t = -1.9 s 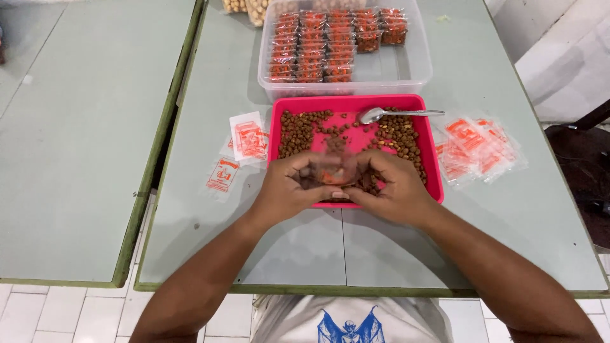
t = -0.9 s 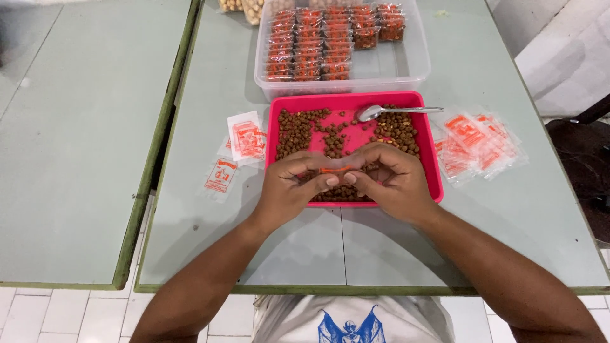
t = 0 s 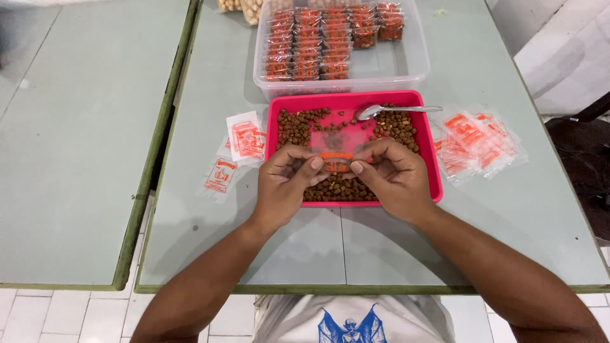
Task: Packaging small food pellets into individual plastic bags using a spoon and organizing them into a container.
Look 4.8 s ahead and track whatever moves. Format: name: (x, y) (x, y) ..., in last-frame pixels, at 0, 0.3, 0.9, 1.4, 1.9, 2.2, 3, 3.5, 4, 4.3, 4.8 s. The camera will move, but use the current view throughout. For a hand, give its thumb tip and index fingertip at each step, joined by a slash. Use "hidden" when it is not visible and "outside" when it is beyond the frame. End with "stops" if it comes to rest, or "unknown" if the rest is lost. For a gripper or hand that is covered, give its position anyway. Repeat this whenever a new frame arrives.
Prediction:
small clear plastic bag with orange print: (335, 159) (336, 159) (335, 165) (335, 163) (328, 164) (334, 175) (332, 171) (327, 171) (333, 161) (376, 97) hidden
left hand: (316, 158)/(315, 158) (318, 161)/(316, 162) (318, 170)/(307, 181) (337, 176)/(324, 152) (325, 166)/(320, 157) (331, 170)/(325, 169) (332, 178)/(325, 159) (332, 173)/(328, 160) (337, 175)/(331, 155) (358, 133)/(352, 114) (387, 48)/(386, 36)
right hand: (357, 164)/(357, 156) (358, 163)/(358, 157) (353, 166)/(358, 169) (350, 168)/(356, 175) (348, 178)/(354, 140) (344, 177)/(339, 170) (337, 185)/(339, 174) (332, 181)/(342, 179) (340, 177)/(348, 173) (361, 141)/(372, 104) (403, 49)/(406, 35)

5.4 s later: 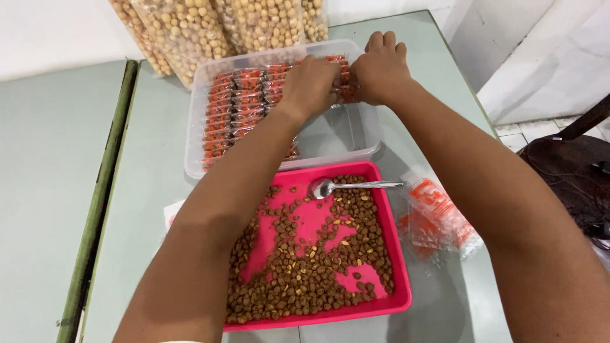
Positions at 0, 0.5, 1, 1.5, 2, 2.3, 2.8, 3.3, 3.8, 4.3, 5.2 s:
small clear plastic bag with orange print: (347, 92) (343, 91) (342, 90) (338, 89) (308, 127) stops
small clear plastic bag with orange print: (432, 199) (432, 199) (432, 199) (432, 199) (432, 199) (432, 199) (378, 173) (400, 183) (297, 280) (268, 309) (268, 300)
metal spoon: (353, 186) (353, 186) (353, 186) (353, 186) (353, 186) (353, 186) (353, 186) (353, 186) (353, 186) (353, 186) (360, 205)
left hand: (335, 97)/(328, 89) (313, 96)/(324, 82) (315, 93)/(323, 87) (316, 97)/(320, 88) (316, 106)/(318, 86) (319, 132)/(309, 110) (272, 272)/(269, 248) (256, 287)/(251, 270) (284, 310)/(291, 264) (276, 292)/(277, 274) (277, 279)/(278, 269)
right hand: (342, 98)/(360, 87) (359, 88)/(364, 88) (363, 90)/(365, 87) (359, 91)/(365, 87) (352, 95)/(368, 66) (362, 103)/(374, 85) (378, 168)/(384, 166) (406, 168)/(405, 162) (318, 285)/(320, 274) (368, 206)/(370, 182) (385, 217)/(400, 214)

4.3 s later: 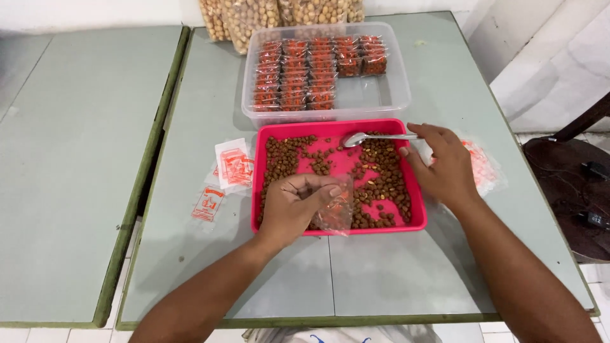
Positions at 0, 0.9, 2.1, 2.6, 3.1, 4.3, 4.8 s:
small clear plastic bag with orange print: (334, 204) (322, 208) (335, 205) (338, 187) (337, 190) (326, 195) (316, 196)
metal spoon: (380, 137) (403, 141) (378, 193) (376, 179) (373, 177) (364, 190) (367, 188)
left hand: (341, 191)/(338, 182) (334, 191)/(333, 185) (353, 216)/(353, 191) (340, 208)/(334, 183) (326, 178)/(330, 168) (332, 214)/(334, 184) (328, 218)/(326, 187)
right hand: (405, 149)/(409, 128) (425, 149)/(438, 147) (415, 178)/(411, 177) (407, 175)/(406, 169) (400, 178)/(399, 164) (391, 189)/(385, 186) (409, 184)/(404, 185)

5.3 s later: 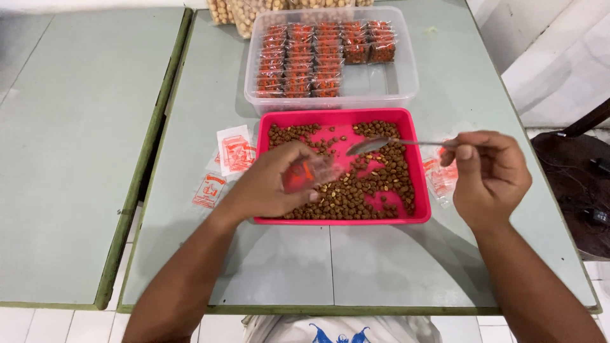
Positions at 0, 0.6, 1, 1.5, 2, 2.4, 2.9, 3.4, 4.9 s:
small clear plastic bag with orange print: (309, 173) (302, 169) (305, 173) (313, 172) (328, 165) (331, 161) (326, 160) (283, 141) (319, 169)
metal spoon: (402, 143) (376, 170) (383, 162) (387, 143) (362, 133) (368, 148) (381, 114) (360, 119) (364, 119)
left hand: (316, 195)/(314, 162) (303, 193)/(302, 159) (306, 199)/(306, 163) (322, 199)/(313, 161) (328, 198)/(326, 163) (334, 190)/(323, 160) (330, 187)/(323, 156) (272, 129)/(291, 137) (307, 163)/(321, 167)
right hand: (464, 145)/(465, 142) (401, 157)/(396, 149) (416, 146)/(410, 142) (422, 120)/(414, 118) (387, 117)/(382, 109) (391, 133)/(376, 133) (433, 95)/(422, 90) (385, 98)/(380, 97) (395, 88)/(383, 89)

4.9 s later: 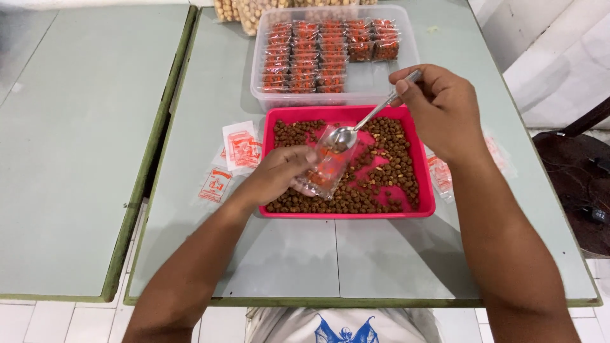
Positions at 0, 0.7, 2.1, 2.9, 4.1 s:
small clear plastic bag with orange print: (327, 163) (329, 151) (301, 136) (302, 158) (324, 151)
metal spoon: (373, 113) (361, 135) (354, 116) (361, 126) (363, 135)
left hand: (316, 156)/(328, 161) (331, 177)/(321, 158) (301, 150)/(305, 134) (287, 128)/(302, 158) (330, 178)/(328, 148)
right hand: (404, 82)/(392, 83) (381, 123)/(369, 125) (378, 93)/(373, 95) (383, 96)/(373, 104) (406, 119)/(392, 124)

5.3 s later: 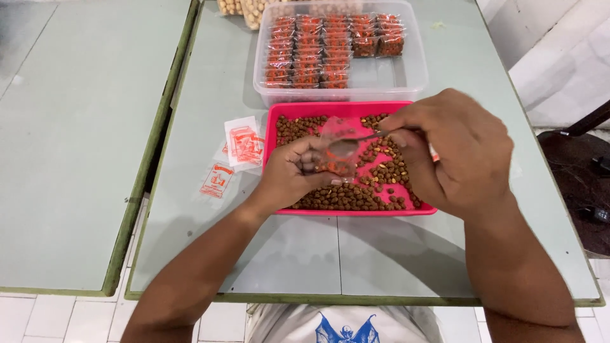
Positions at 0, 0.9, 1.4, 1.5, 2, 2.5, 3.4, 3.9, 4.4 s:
small clear plastic bag with orange print: (336, 152) (341, 153) (335, 151) (336, 151) (323, 141) (296, 136) (316, 159) (330, 157) (325, 146)
metal spoon: (372, 136) (373, 145) (369, 133) (372, 135) (428, 74) (349, 132) (392, 93) (367, 113) (352, 135)
left hand: (338, 179)/(338, 147) (341, 187)/(338, 157) (343, 181)/(336, 153) (341, 178)/(333, 156) (330, 168)/(328, 142) (304, 161)/(302, 139) (314, 173)/(316, 167) (320, 169)/(331, 160) (334, 175)/(334, 148)
right hand: (404, 124)/(388, 124) (406, 127)/(387, 135) (406, 125)/(392, 118) (403, 125)/(389, 123) (511, 65)/(507, 56) (360, 105)/(359, 109) (432, 57)/(416, 61) (401, 83)/(389, 82) (388, 127)/(370, 133)

